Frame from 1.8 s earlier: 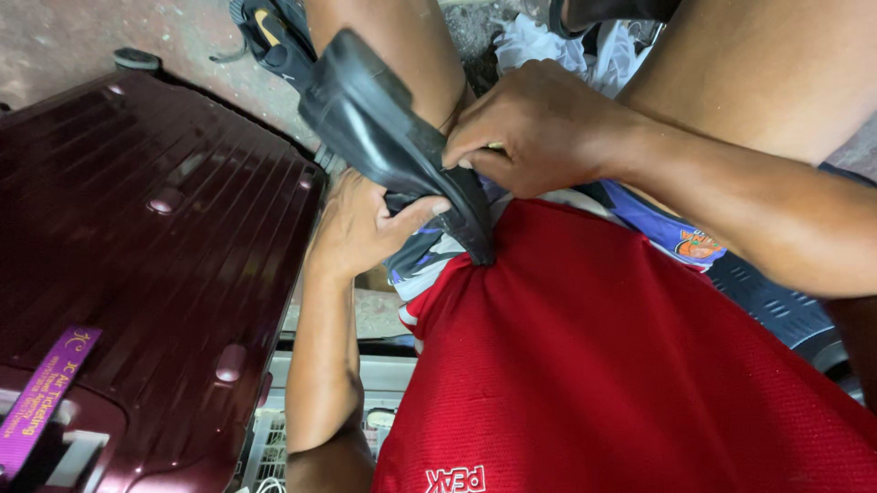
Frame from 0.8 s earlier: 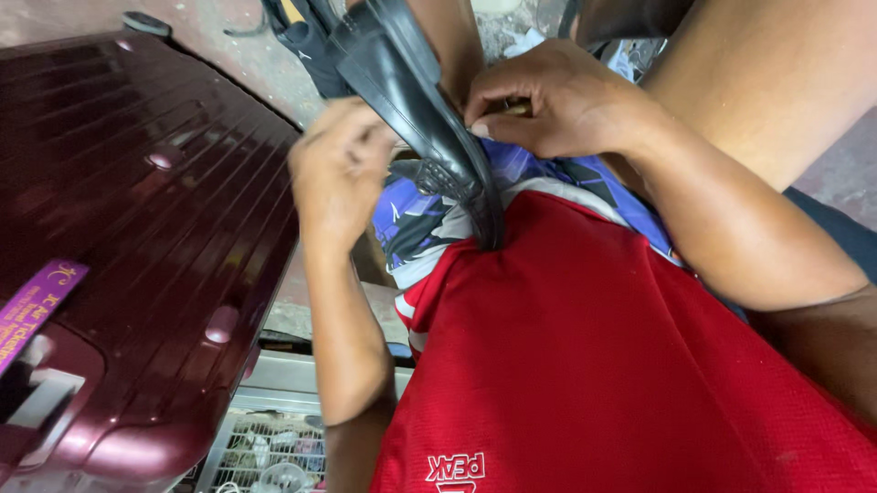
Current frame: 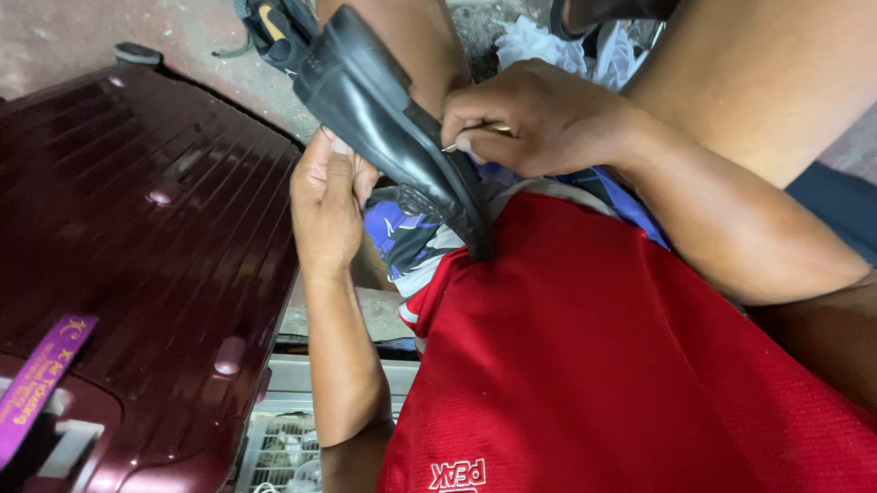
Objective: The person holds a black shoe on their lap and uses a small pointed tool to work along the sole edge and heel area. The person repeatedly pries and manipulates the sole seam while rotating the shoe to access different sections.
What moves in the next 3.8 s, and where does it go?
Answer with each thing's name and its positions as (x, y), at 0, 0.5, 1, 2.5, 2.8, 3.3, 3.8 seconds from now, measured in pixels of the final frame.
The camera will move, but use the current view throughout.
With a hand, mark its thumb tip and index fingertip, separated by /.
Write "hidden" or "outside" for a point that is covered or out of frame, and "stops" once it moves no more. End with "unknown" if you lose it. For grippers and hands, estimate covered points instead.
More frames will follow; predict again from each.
wooden-handled stitching awl: (493, 129) (468, 137) (489, 126) (468, 141) (456, 144) (451, 146) (446, 148)
left hand: (340, 137)/(368, 140) (365, 147)/(363, 158) (281, 165)/(273, 169) (373, 143)/(376, 158) (396, 164)/(402, 162) (404, 171)/(408, 169) (392, 175)/(398, 171)
right hand: (469, 145)/(453, 141) (465, 143)/(460, 138) (467, 143)/(456, 130) (464, 144)/(462, 139) (461, 148)/(465, 136) (455, 154)/(466, 142) (451, 155)/(461, 138)

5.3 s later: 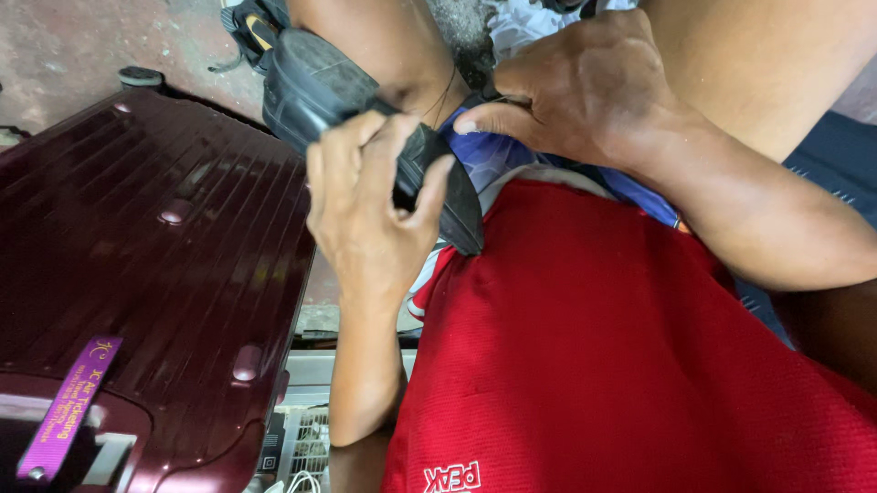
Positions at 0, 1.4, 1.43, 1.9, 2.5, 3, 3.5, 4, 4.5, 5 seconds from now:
wooden-handled stitching awl: (504, 99) (465, 138) (458, 143) hidden hidden (440, 167) (444, 142) (452, 139) (460, 143) (465, 146)
left hand: (442, 160)/(408, 126) (451, 187)/(385, 86) (452, 183)/(382, 84) (451, 182)/(360, 73) (442, 172)/(342, 70) (435, 170)/(357, 79) (372, 168)/(375, 170) (284, 168)/(285, 208) (387, 178)/(383, 181) (391, 176)/(390, 177)
right hand: (476, 127)/(535, 103) (433, 177)/(440, 166) (426, 180)/(433, 169) (495, 135)/(484, 113) (472, 147)/(444, 118) (455, 151)/(421, 126) (420, 213)/(388, 122) (420, 198)/(389, 122) (423, 198)/(394, 121) (443, 204)/(427, 84)

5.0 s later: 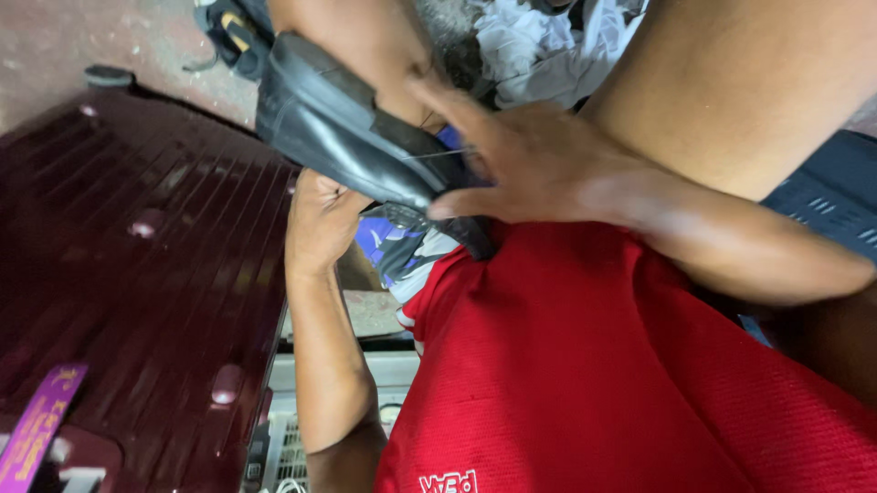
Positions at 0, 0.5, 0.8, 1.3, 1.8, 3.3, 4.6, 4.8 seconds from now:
wooden-handled stitching awl: (463, 151) (446, 153) (498, 100) (425, 113) (426, 143) (472, 132) (456, 118) (451, 118)
left hand: (384, 180)/(384, 181) (365, 177)/(352, 183) (374, 191)/(381, 181) (393, 197)/(387, 190) (384, 189)/(377, 178) (413, 203)/(394, 176) (358, 169)/(363, 168) (304, 173)/(312, 174)
right hand: (441, 211)/(423, 86) (439, 170)/(432, 145) (462, 123)/(470, 118) (399, 119)/(423, 146) (401, 122)/(404, 151) (445, 151)/(426, 151) (429, 142)/(412, 135) (434, 138)/(418, 133)

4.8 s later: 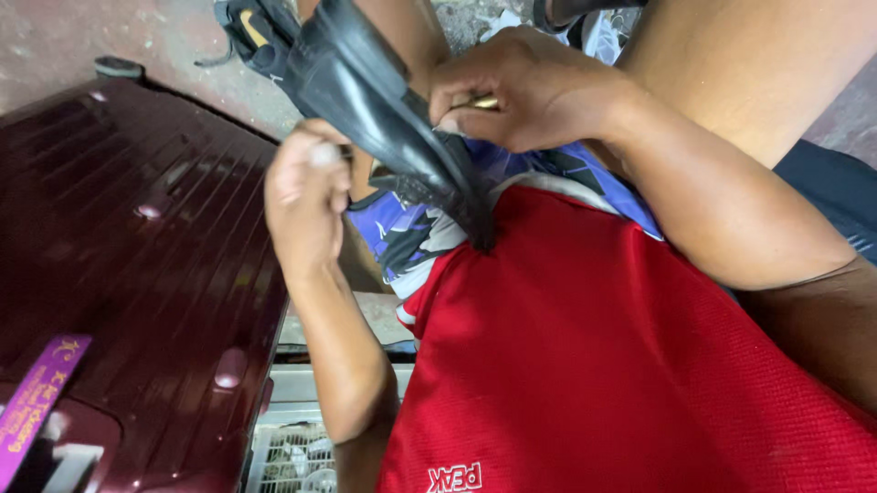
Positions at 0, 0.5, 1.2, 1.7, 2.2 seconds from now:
wooden-handled stitching awl: (481, 103) (474, 116) (457, 120) (468, 114) (470, 112)
left hand: (328, 150)/(336, 152) (339, 131)/(361, 152) (302, 117)/(322, 123) (373, 142)/(372, 146) (287, 139)/(308, 146)

